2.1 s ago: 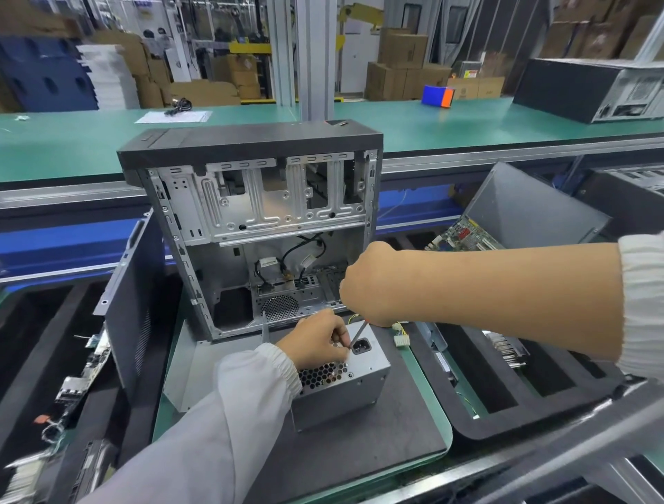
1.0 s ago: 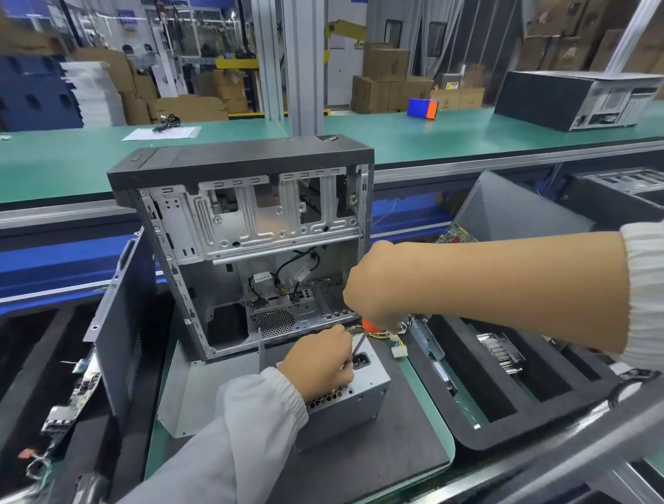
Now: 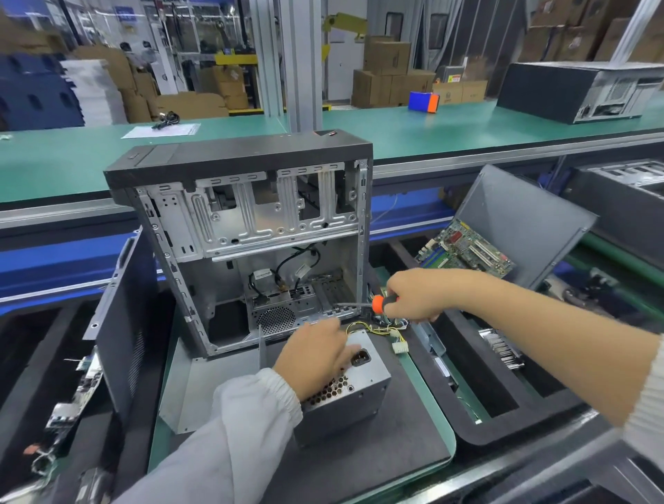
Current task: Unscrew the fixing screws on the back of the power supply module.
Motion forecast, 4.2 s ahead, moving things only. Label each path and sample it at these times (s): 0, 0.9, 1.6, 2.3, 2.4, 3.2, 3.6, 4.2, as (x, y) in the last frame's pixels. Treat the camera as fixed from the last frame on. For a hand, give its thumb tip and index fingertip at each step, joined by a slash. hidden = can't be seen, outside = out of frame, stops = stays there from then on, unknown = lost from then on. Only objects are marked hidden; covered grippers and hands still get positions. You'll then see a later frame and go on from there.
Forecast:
orange and black screwdriver: (379, 304) (380, 272) (374, 301) (352, 307) (365, 304) (366, 304) (375, 310) (361, 329)
left hand: (358, 337)/(342, 344) (358, 345)/(357, 361) (355, 344)/(355, 361) (356, 348)/(342, 363) (359, 346)/(349, 363) (360, 347)/(354, 367) (358, 346)/(352, 363) (358, 346)/(354, 360)
right hand: (383, 307)/(405, 315) (387, 250)/(403, 254) (365, 272)/(384, 269) (330, 269)/(364, 277) (359, 277)/(362, 273) (352, 294)/(375, 276) (398, 293)/(389, 279) (371, 305)/(372, 302)

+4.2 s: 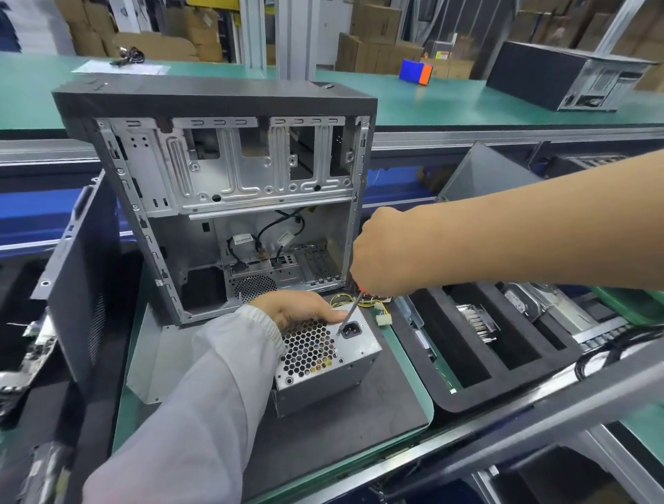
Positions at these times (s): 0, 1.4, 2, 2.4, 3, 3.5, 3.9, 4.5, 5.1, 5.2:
orange and black screwdriver: (358, 298) (396, 294) (422, 303) (427, 293) (413, 291) (413, 288) (407, 286) (384, 260) (381, 268) (383, 269)
left hand: (346, 316)/(341, 330) (326, 301)/(337, 301) (336, 305)/(341, 316) (353, 293)/(356, 296) (381, 333)/(369, 304) (380, 332)/(368, 306) (381, 334)/(368, 309) (372, 329)/(369, 317) (368, 300)/(377, 293) (367, 298)/(376, 289)
right hand: (371, 273)/(370, 270) (392, 296)/(400, 277) (411, 315)/(437, 298) (414, 299)/(427, 278) (405, 293)/(422, 274) (405, 298)/(423, 272) (400, 294)/(412, 265) (379, 247)/(376, 262) (377, 278)/(380, 238) (372, 275)/(385, 238)

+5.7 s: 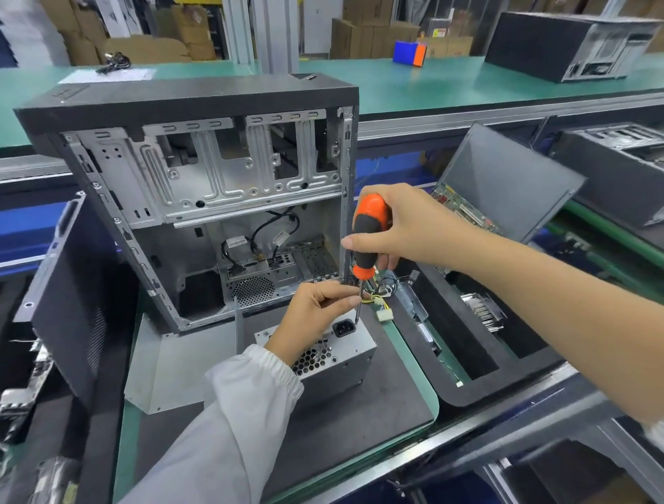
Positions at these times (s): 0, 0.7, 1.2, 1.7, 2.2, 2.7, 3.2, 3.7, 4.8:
orange and black screwdriver: (364, 262) (368, 261) (362, 261) (374, 263) stops
left hand: (358, 299)/(365, 292) (362, 297)/(374, 288) (367, 295)/(373, 298) (367, 297)/(374, 300) (373, 293)/(379, 298) (371, 290)/(378, 299) (366, 291)/(374, 301) (372, 293)/(374, 306) (369, 294)/(368, 309)
right hand: (340, 241)/(360, 225) (343, 222)/(377, 219) (326, 229)/(377, 214) (333, 226)/(390, 224) (334, 235)/(401, 229) (339, 229)/(385, 227) (366, 241)/(360, 232) (384, 251)/(357, 234) (371, 247)/(370, 235)

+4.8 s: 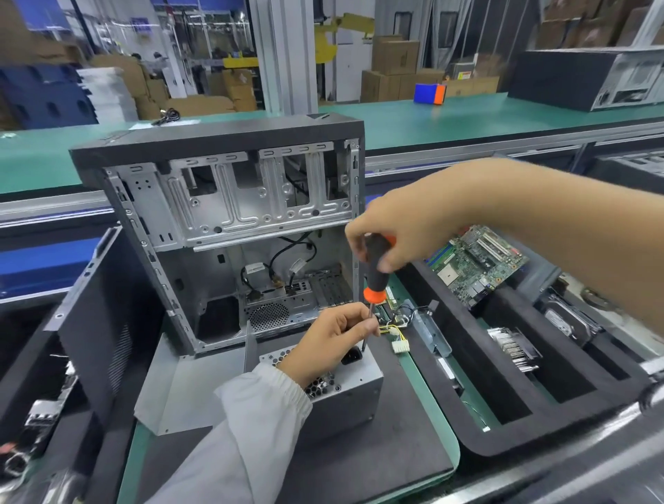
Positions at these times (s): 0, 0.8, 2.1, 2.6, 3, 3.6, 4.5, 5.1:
orange and black screwdriver: (376, 286) (372, 286) (382, 261) (388, 262) (366, 322) (371, 329) stops
left hand: (374, 319)/(374, 335) (376, 319)/(378, 338) (342, 291)/(359, 314) (368, 337)/(370, 336) (357, 347)/(362, 336) (366, 347)/(368, 339) (367, 344)/(365, 342) (291, 308)/(284, 315)
right hand: (368, 267)/(369, 256) (369, 263)/(357, 252) (379, 231)/(375, 225) (399, 259)/(409, 270) (373, 325)/(361, 333) (376, 328)/(362, 335) stops

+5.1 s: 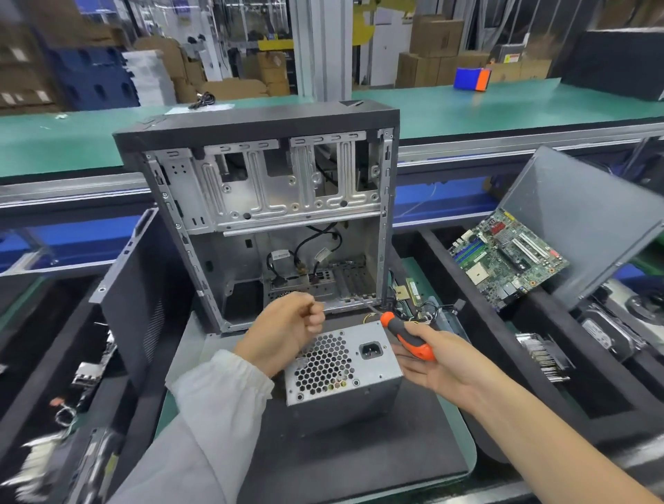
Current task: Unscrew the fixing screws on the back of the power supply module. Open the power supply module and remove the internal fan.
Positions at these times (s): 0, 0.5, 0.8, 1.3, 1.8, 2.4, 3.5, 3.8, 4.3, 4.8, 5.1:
orange and black screwdriver: (395, 325) (396, 310) (391, 308) (390, 316) (389, 323) (397, 318) (311, 376) (226, 395) (278, 396) (255, 384) (269, 413)
gray metal power supply: (342, 374) (339, 376) (338, 377) (338, 378) (341, 376) (334, 354) (315, 385) (330, 384) (324, 383) (308, 387) (316, 385)
black cooling fan: hidden hidden hidden hidden hidden hidden hidden (327, 398) (323, 396) (319, 344) (365, 339)
left hand: (315, 298)/(308, 304) (202, 413)/(218, 410) (193, 428)/(218, 415) (199, 418)/(217, 405) (297, 362)/(289, 377) (307, 362)/(289, 329) (276, 367)/(299, 362) (227, 352)/(247, 367) (285, 390)/(297, 404) (263, 383)/(279, 393) (294, 410)/(293, 409)
right hand: (400, 325)/(389, 330) (405, 318)/(397, 321) (398, 316)/(391, 320) (391, 344)/(389, 322) (367, 340)/(375, 332) (374, 341)/(374, 331) (308, 390)/(319, 388) (322, 374)/(322, 365) (308, 404)/(313, 392) (307, 323)/(319, 308) (360, 318)/(377, 313)

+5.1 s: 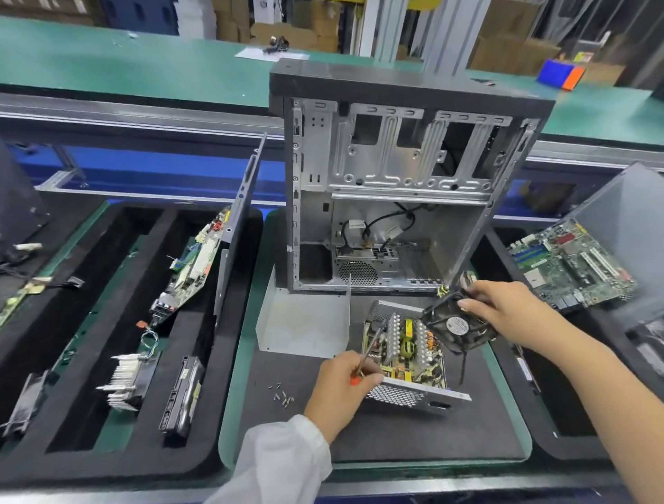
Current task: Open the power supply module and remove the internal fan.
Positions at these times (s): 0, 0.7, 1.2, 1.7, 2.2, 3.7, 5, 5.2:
orange and black screwdriver: (357, 374) (361, 352) (364, 354) (364, 359) (364, 358) (365, 355) (358, 353) (366, 360)
black cooling fan: (458, 324) (424, 318) (426, 317) (426, 317) (426, 317) (410, 310) (304, 320) (304, 320)
left hand: (381, 376)/(382, 375) (394, 374)/(380, 377) (394, 372)/(381, 380) (394, 371)/(382, 386) (394, 371)/(381, 385) (397, 373)/(379, 381) (392, 372)/(384, 372) (393, 380)/(385, 380)
right hand: (457, 303)/(469, 302) (436, 298)/(437, 316) (450, 395)/(447, 393) (445, 392)/(447, 399) (449, 394)/(442, 391) (423, 308)/(430, 310) (419, 323)/(415, 307) (432, 323)/(426, 308)

